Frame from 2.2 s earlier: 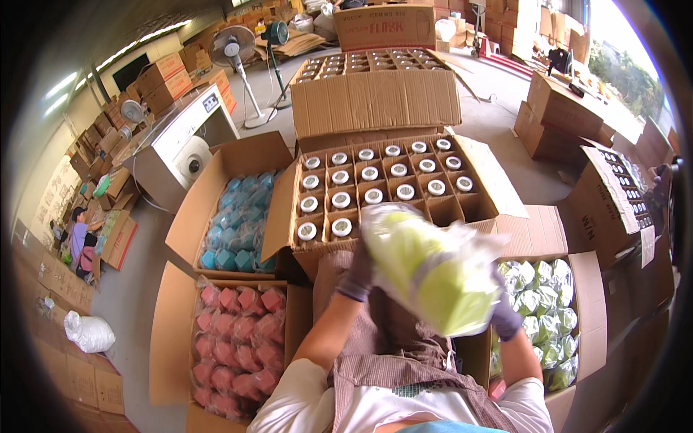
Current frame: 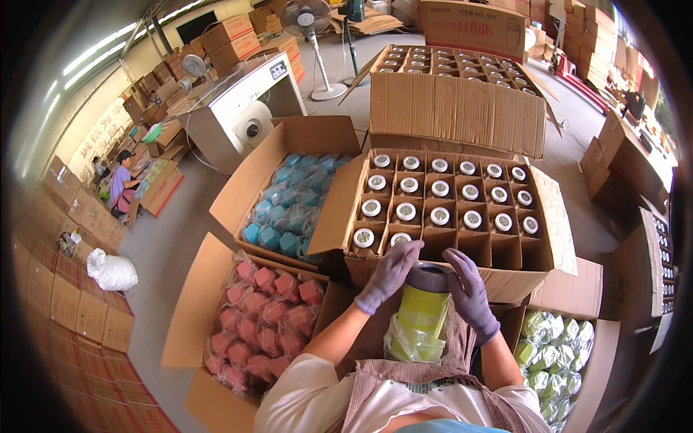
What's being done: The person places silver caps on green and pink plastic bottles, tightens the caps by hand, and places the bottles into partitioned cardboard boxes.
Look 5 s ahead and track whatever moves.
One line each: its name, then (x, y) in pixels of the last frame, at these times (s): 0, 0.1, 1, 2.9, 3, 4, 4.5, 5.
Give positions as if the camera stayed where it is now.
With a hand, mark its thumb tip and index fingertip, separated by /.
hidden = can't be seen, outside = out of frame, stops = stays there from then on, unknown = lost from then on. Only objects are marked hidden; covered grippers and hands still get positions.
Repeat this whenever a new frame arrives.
grey flask base cap: (429, 277) (425, 277) (435, 275) (351, 230) (350, 228) (389, 234) (405, 245) (416, 225)
silver glass flask liner with white cap: (401, 240) (401, 240) (401, 240) (412, 222) (413, 219) (423, 285) (424, 289) (426, 293)
left hand: (416, 258)/(425, 247) (412, 248)/(437, 254) (412, 253)/(423, 246) (364, 236)/(385, 231) (366, 234)/(388, 228) (383, 239)/(402, 234) (389, 235)/(400, 230) (417, 235)/(409, 221)
right hand: (445, 278)/(447, 253) (415, 291)/(421, 260) (463, 279)/(463, 257) (410, 222)/(413, 198) (411, 228)/(412, 203) (429, 290)/(417, 275) (413, 289)/(415, 278) (413, 254)/(425, 221)

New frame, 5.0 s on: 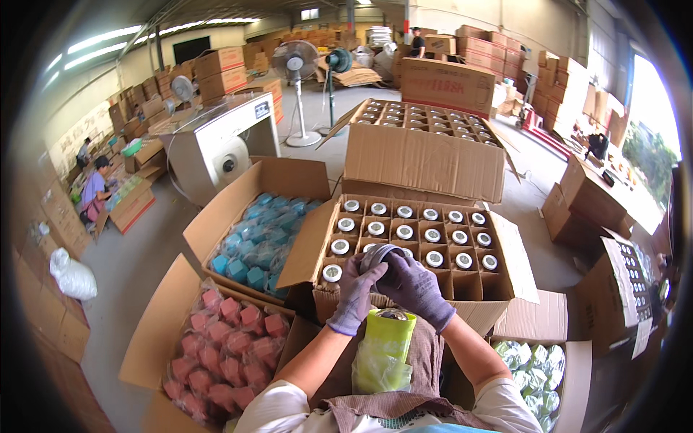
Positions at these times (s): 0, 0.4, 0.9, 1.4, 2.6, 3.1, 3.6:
grey flask base cap: (381, 258) (389, 258) (392, 301) (391, 304) (396, 307) (391, 308) (397, 308)
left hand: (382, 266)/(374, 255) (398, 268)/(380, 251) (383, 313)/(391, 288) (384, 307)/(389, 289) (387, 310)/(390, 293) (375, 291)/(388, 298) (385, 300)/(388, 298)
right hand: (379, 284)/(389, 254) (383, 275)/(399, 252) (418, 297)/(404, 283) (408, 309)/(401, 289) (410, 314)/(405, 296) (399, 308)/(398, 297) (413, 312)/(402, 299)

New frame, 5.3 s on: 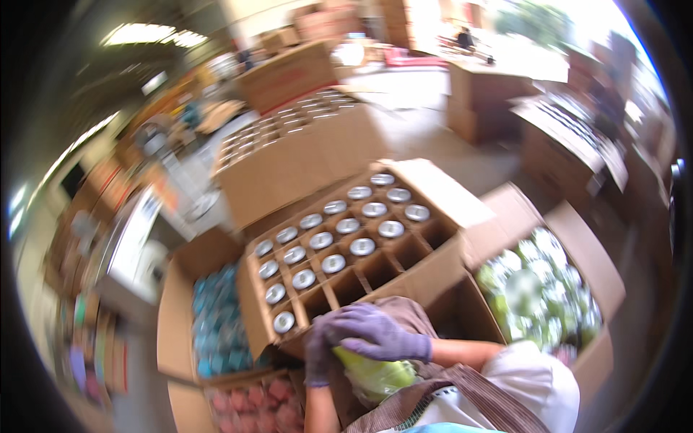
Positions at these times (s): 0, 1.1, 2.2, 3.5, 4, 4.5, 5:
green plastic flask body: (375, 368) (372, 355) (370, 355) (367, 356) (370, 349) (393, 356) (393, 357)
grey flask base cap: hidden (355, 319) (350, 321) (347, 326) (351, 319) (373, 311) (367, 313)
clear plastic bag: (380, 382) (383, 374) (382, 377) (379, 374) (381, 373) (402, 391) (398, 390)
left hand: (321, 320)/(336, 313) (330, 311)/(332, 300) (327, 302)/(337, 299) (334, 294)/(357, 300) (360, 340)/(345, 310) (408, 340)/(367, 317) (408, 344)/(366, 317)
right hand: (345, 342)/(333, 324) (368, 308)/(355, 295) (362, 312)/(349, 299) (344, 341)/(336, 288) (351, 335)/(331, 312) (372, 326)/(359, 317) (363, 329)/(356, 319)

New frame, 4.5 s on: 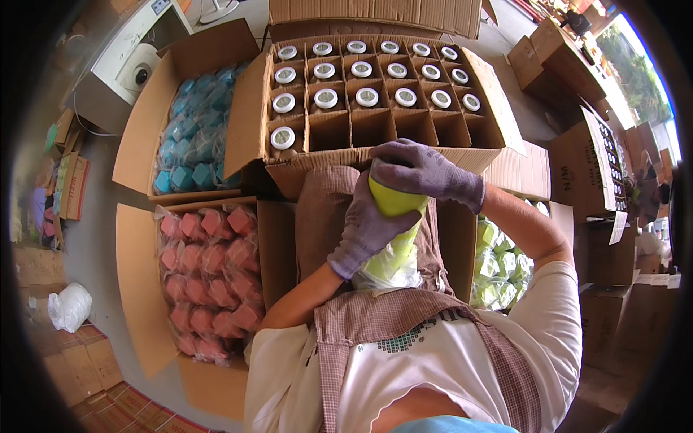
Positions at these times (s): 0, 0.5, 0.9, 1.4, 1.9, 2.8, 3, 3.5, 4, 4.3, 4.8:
green plastic flask body: (394, 227) (395, 228) (373, 216) (365, 218) (367, 214) (367, 214) (366, 215) (362, 218) (361, 227) (348, 232) (363, 221)
grey flask base cap: (396, 166) (383, 165) (374, 165) (353, 172) (356, 166) (362, 170) (358, 171) (350, 175) (343, 183) (329, 186) (348, 173)
clear plastic bag: (389, 273) (385, 269) (375, 252) (368, 241) (372, 239) (370, 243) (366, 244) (367, 241) (367, 250) (357, 255) (371, 246)
left hand: (417, 217)/(380, 170) (416, 221)/(382, 169) (383, 204)/(350, 155) (354, 144)/(373, 142) (356, 137)/(363, 132) (354, 158)/(360, 156) (354, 162)/(373, 157) (358, 164)/(351, 166) (354, 170)/(346, 169) (324, 170)/(321, 169) (347, 164)/(355, 165)
right hand: (389, 183)/(377, 165) (381, 180)/(372, 167) (375, 146)/(362, 146) (351, 187)/(362, 148) (372, 167)/(370, 148) (370, 145)/(365, 133) (370, 153)/(365, 140) (370, 155)/(364, 143) (365, 162)/(360, 150) (358, 165)/(354, 153) (370, 163)/(367, 155)

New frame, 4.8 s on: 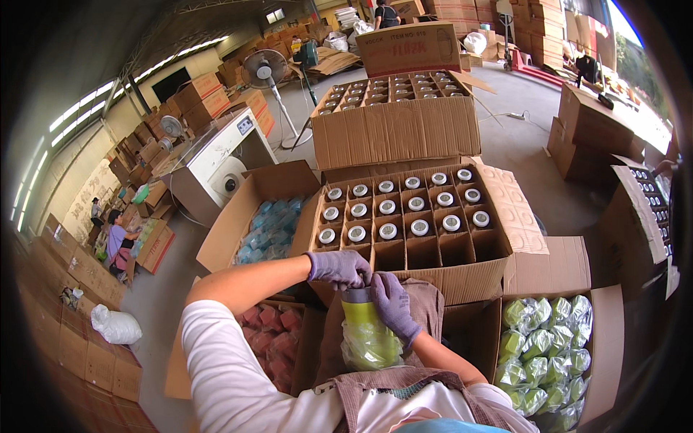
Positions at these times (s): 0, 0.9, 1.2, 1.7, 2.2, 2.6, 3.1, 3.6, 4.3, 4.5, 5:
green plastic flask body: (367, 329) (360, 324) (362, 329) (370, 324) (363, 317) (362, 310) (388, 335) (372, 344) (365, 360) (411, 341) (342, 341)
grey flask base cap: (357, 292) (361, 297) (359, 295) (375, 290) (366, 289) (364, 289) (383, 294) (389, 301) (406, 321) (453, 286) (383, 279)
clear plastic bag: (371, 349) (363, 341) (367, 347) (371, 348) (364, 341) (362, 329) (381, 358) (372, 359) (374, 346) (418, 330) (349, 325)
left hand: (357, 285)/(366, 286) (367, 291)/(368, 288) (373, 286)/(363, 286) (385, 277)/(374, 273) (358, 262)/(373, 269) (355, 265)/(375, 264) (358, 270)/(372, 263) (355, 337)/(361, 320) (359, 341)/(346, 309) (388, 348)/(388, 325) (328, 341)/(340, 339)
right hand: (373, 285)/(374, 279) (380, 284)/(375, 280) (376, 285)/(374, 278) (390, 281)/(385, 277) (371, 283)/(371, 271) (366, 286)/(364, 281) (374, 284)/(380, 279) (389, 299)/(392, 291) (436, 321)/(436, 307) (481, 288)/(494, 267) (418, 270)/(421, 246)

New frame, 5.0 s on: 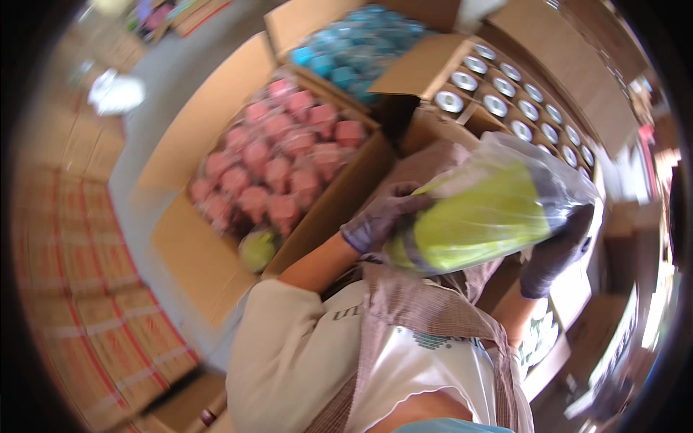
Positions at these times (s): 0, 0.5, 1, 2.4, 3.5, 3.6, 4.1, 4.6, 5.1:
green plastic flask body: (471, 220) (227, 210) (225, 228) (239, 226) stops
grey flask base cap: (550, 195) (262, 151) hidden hidden hidden hidden hidden hidden hidden
clear plastic bag: (493, 209) (234, 197) (218, 220) (238, 224) stops
left hand: (431, 199)/(439, 203) (214, 217)/(207, 220) (252, 201)/(253, 201) (411, 221)/(376, 173) (415, 239)/(397, 186) (414, 239)/(397, 184) (405, 241)/(390, 188) (415, 233)/(399, 176) (410, 234)/(391, 179)
right hand: (576, 218)/(589, 202) (508, 148)/(489, 148) (479, 182)/(478, 183) (472, 142)/(469, 152) (487, 161)/(477, 166) (490, 162)/(479, 167) (487, 165)/(474, 168) (486, 169)/(477, 171) (492, 160)/(480, 160)

